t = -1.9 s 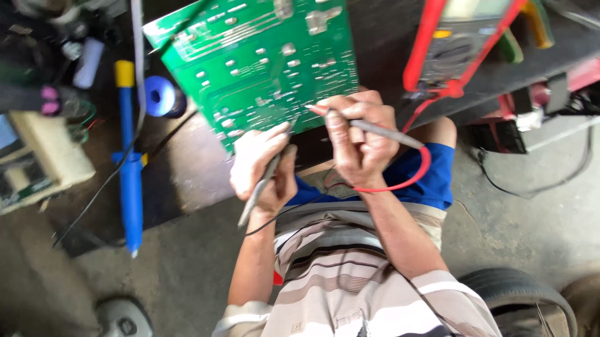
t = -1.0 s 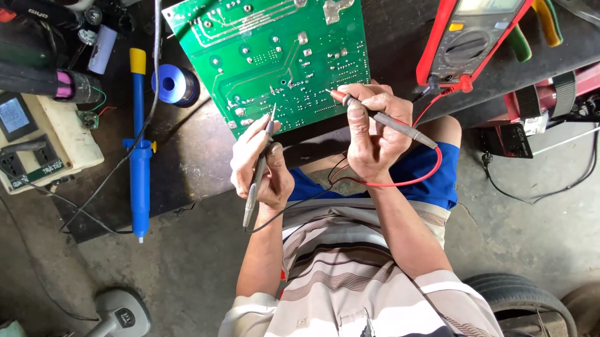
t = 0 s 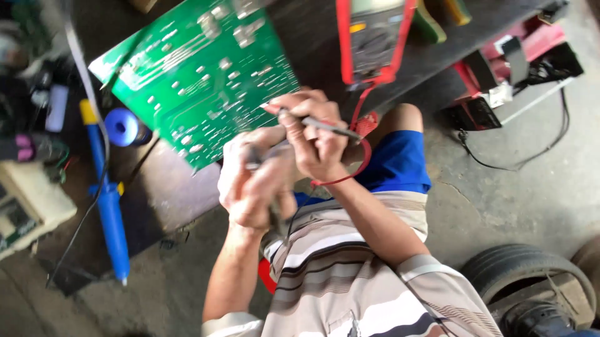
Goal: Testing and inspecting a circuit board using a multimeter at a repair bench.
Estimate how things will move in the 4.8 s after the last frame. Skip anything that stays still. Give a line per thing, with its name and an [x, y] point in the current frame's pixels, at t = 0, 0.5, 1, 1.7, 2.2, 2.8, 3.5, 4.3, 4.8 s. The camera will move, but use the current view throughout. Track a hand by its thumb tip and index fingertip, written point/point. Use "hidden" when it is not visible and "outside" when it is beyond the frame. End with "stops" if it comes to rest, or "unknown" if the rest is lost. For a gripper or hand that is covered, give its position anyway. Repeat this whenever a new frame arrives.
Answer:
test probe with red lead: [314, 122] [273, 106] [268, 107] [332, 122] stops
test probe with black lead: [265, 187] [391, 77] [388, 66] [351, 19] [352, 22] [353, 25] [349, 25] stops
red digital multimeter: [373, 30] [382, 15] [380, 19] [398, 22] [395, 22] [394, 22] [390, 22] stops
left hand: [282, 162]/[294, 151] [381, 43]/[406, 35] [378, 37]/[398, 35] [382, 35]/outside [376, 38]/outside [376, 35]/outside [372, 36]/[367, 1] [373, 32]/[365, 2] [366, 34]/[365, 2]
right hand: [294, 127]/[301, 114] [301, 140]/[309, 132] [293, 138]/[306, 141] [306, 114]/[307, 115] [304, 118]/[303, 110] stops

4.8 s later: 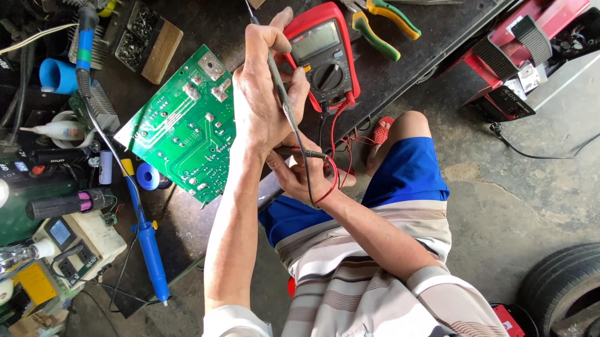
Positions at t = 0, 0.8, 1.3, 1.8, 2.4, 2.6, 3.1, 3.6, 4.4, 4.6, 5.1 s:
test probe with red lead: [292, 152] [255, 147] [255, 147] [268, 149] [288, 153] [289, 153] [288, 152] [281, 152] [278, 156] [273, 160] [272, 158]
test probe with black lead: [276, 74] [340, 107] [335, 92] [325, 111] [268, 69] [268, 70] [202, 164] [227, 210] stops
left hand: [299, 74]/[283, 53] [333, 74]/[347, 78] [334, 74]/[340, 81] [327, 77]/[324, 94] [302, 66]/[278, 58] [302, 64]/[280, 57] [210, 122]/[196, 101] [237, 189]/[221, 180] [237, 184]/[226, 178] stops
right hand: [266, 152]/[263, 142] [294, 154]/[293, 160] [275, 161]/[273, 164] [265, 160]/[266, 153] [266, 152]/[265, 147] [266, 152]/[266, 149] [264, 151]/[269, 147] [256, 150]/[266, 150] [253, 154]/[261, 154] [245, 158]/[253, 157] [243, 157]/[252, 156]

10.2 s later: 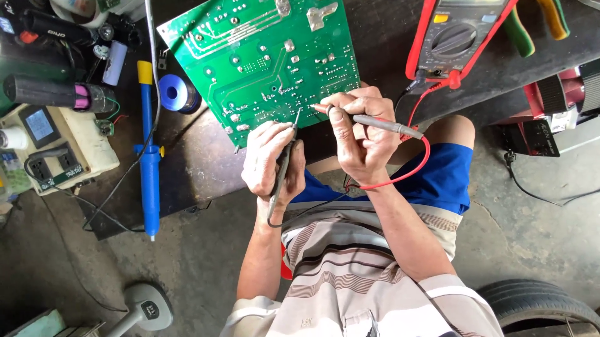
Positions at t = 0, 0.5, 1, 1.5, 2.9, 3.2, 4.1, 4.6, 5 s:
test probe with red lead: [366, 120] [364, 121] [362, 121] [363, 121] [359, 123] [360, 122] [354, 197] [317, 206] [329, 221]
test probe with black lead: [282, 166] [283, 167] [284, 166] [284, 166] [287, 168] [286, 166] [310, 216] [326, 208] [332, 201]
left hand: [301, 141]/[294, 131] [301, 142]/[297, 134] [302, 143]/[299, 135] [303, 143]/[299, 134] [306, 141]/[303, 132] [305, 140]/[302, 132] [335, 209]/[337, 171] [334, 230]/[319, 199] [338, 231]/[320, 223]
right hand: [331, 108]/[343, 113] [333, 109]/[344, 113] [329, 109]/[342, 113] [327, 110]/[339, 113] [325, 110]/[338, 115] [325, 110]/[338, 114] [317, 207]/[333, 201] [311, 180]/[324, 181] [326, 220]/[317, 182]

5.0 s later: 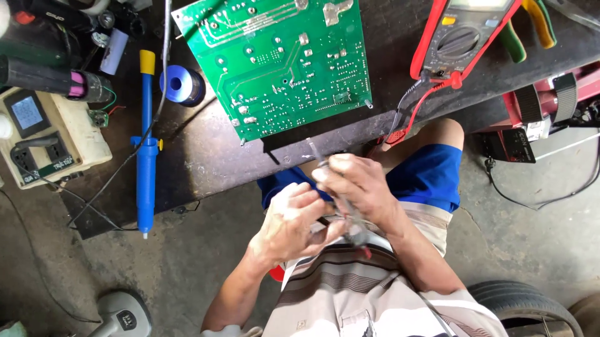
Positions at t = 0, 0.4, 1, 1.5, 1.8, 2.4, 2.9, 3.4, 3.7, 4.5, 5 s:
test probe with red lead: [336, 213] [260, 201] [289, 153] [290, 152] [292, 152] [292, 150] [296, 154] [297, 151] [295, 152] [291, 146] [291, 145]
test probe with black lead: [337, 195] [392, 145] [379, 134] [374, 132] [374, 133] [374, 133] [374, 134] [374, 134] [376, 130] [372, 127] [373, 126]
left hand: [345, 223]/[327, 216] [279, 198]/[280, 166] [307, 139]/[303, 128] [306, 138]/[304, 125] [307, 138]/[306, 126] [307, 138]/[306, 125] [316, 132]/[314, 122] [314, 133]/[311, 124] [309, 138]/[308, 126] [306, 131]/[304, 119] [305, 131]/[301, 118]
right hand: [332, 213]/[323, 176] [351, 133]/[363, 129] [342, 122]/[354, 124] [337, 121]/[349, 122] [336, 121]/[348, 121] [335, 120]/[347, 121] [339, 113]/[349, 115] [338, 117]/[348, 120] [338, 118]/[350, 119] [336, 114]/[350, 115] [336, 111]/[349, 113]

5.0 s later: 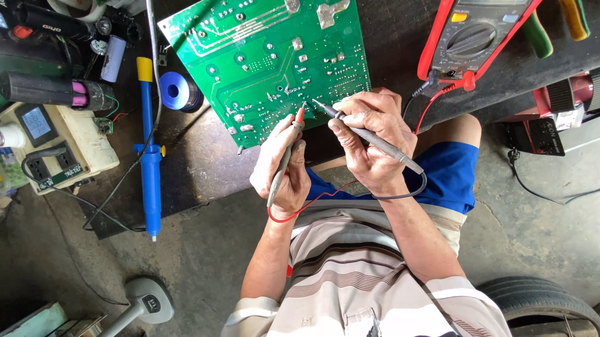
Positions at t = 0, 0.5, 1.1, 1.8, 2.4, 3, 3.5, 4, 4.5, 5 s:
green circuit board: [273, 61] [273, 61] [273, 61] [273, 61] [273, 61] [273, 61] [273, 61] [270, 62] [269, 62] [269, 119]
test probe with red lead: [285, 156] [285, 154] [282, 154] [283, 153] [279, 160] [260, 189] [241, 202] [224, 178] [211, 161] [151, 202]
test probe with black lead: [370, 137] [369, 137] [370, 136] [370, 134] [370, 135] [376, 140] [376, 142] [380, 149] [378, 126] [400, 202]
left hand: [299, 141]/[295, 128] [297, 141]/[295, 128] [297, 137]/[295, 126] [304, 129]/[300, 118] [298, 134]/[297, 127] [274, 174]/[267, 165] [248, 181]/[251, 171] [247, 156]/[227, 155] [240, 147]/[221, 148] [177, 184]/[168, 183]
right hand: [330, 121]/[345, 122] [329, 121]/[344, 123] [328, 121]/[343, 123] [331, 115]/[346, 119] [328, 118]/[342, 121] [342, 128]/[357, 127] [341, 132]/[356, 129] [358, 141]/[352, 124] [344, 129]/[361, 109] [334, 193]/[379, 176]

